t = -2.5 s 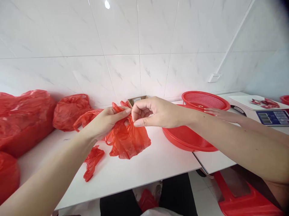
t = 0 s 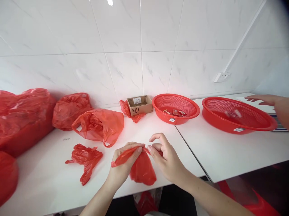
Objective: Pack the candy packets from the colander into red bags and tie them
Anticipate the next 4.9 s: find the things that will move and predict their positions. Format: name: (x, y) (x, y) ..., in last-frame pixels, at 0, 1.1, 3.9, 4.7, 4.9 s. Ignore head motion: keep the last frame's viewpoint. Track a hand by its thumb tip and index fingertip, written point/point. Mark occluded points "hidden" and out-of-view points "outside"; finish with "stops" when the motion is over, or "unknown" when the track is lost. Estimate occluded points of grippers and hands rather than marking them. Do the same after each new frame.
red plastic bag: (142, 167) (138, 178) hidden hidden hidden
red plastic bag: (86, 160) (86, 160) (86, 160) (103, 172) (134, 170)
left hand: (142, 148)/(145, 147) (140, 157)/(137, 154) (56, 163)/(61, 152) (105, 173)/(104, 170) (140, 170)/(141, 167)
right hand: (150, 146)/(151, 144) (140, 153)/(138, 151) (152, 164)/(151, 164) (150, 162)/(150, 165) (147, 166)/(144, 157)

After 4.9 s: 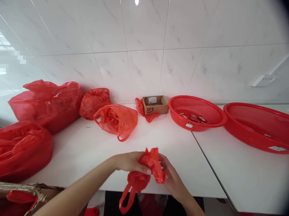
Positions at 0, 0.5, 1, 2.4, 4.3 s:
red plastic bag: (145, 170) (165, 160) (158, 148) (164, 150) (170, 175)
red candy packets: (188, 117) (188, 117) (188, 117) (188, 117) (174, 129)
left hand: (150, 172)/(151, 169) (146, 161)/(140, 165) (140, 155)/(136, 145) (150, 161)/(150, 157) (142, 166)/(146, 157)
right hand: (157, 169)/(154, 158) (196, 150)/(196, 156) (197, 154)/(199, 148) (176, 156)/(172, 143) (168, 133)/(169, 126)

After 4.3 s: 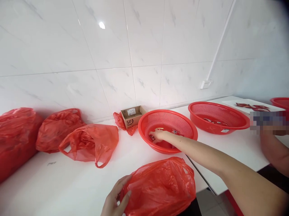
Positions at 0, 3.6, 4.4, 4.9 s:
red plastic bag: (160, 186) (149, 184) (149, 184) (150, 189)
red plastic colander: (168, 130) (167, 130) (168, 136) (170, 126)
red candy packets: (156, 136) (142, 181) stops
red candy packets: (176, 133) (171, 133) (151, 135) (136, 187)
right hand: (151, 141)/(151, 134) (171, 139)/(168, 133) (151, 146)/(150, 143) (163, 164)/(156, 159)

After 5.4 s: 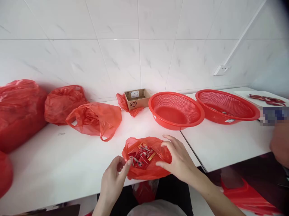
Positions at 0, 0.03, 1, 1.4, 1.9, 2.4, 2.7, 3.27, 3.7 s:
red plastic bag: (147, 159) (147, 159) (139, 138) (140, 142) (126, 154) (134, 146) (142, 141) (142, 138) (144, 156)
left hand: (128, 161)/(123, 170) (129, 161)/(124, 170) (89, 128)/(89, 108) (90, 114)/(98, 104) (144, 123)/(146, 131) (138, 133)/(140, 139) (127, 126)/(137, 122) (123, 148)/(131, 154) (143, 140)/(145, 141)
right hand: (161, 158)/(163, 148) (162, 158)/(164, 149) (192, 103)/(190, 99) (176, 88)/(171, 81) (128, 118)/(118, 109) (140, 121)/(134, 118) (137, 121)/(130, 118) (150, 118)/(151, 122) (135, 127)/(136, 132)

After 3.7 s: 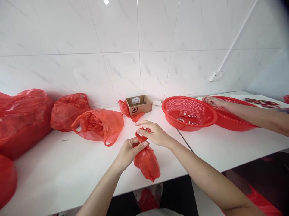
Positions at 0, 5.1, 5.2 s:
red plastic bag: (147, 160) (165, 157) (169, 157)
left hand: (146, 142)/(148, 144) (159, 121)/(158, 120) (165, 124)/(162, 119)
right hand: (138, 130)/(140, 135) (159, 155)/(161, 142) (166, 148)/(165, 143)

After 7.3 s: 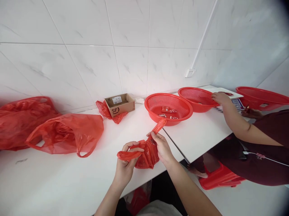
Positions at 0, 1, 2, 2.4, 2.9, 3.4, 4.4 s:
red plastic bag: (145, 154) (145, 153) (109, 157) hidden hidden hidden hidden
open red bag of spare bags: (67, 134) (67, 134) (67, 134) (67, 134) (67, 134) (67, 134) (48, 156)
left hand: (138, 153)/(144, 150) (135, 153)/(139, 150) (94, 134)/(99, 144) unknown
right hand: (152, 132)/(148, 136) (153, 131)/(149, 134) (144, 129)/(143, 128) (140, 144)/(141, 144) (141, 149)/(142, 147) (140, 148)/(142, 147) (104, 167)/(103, 155)

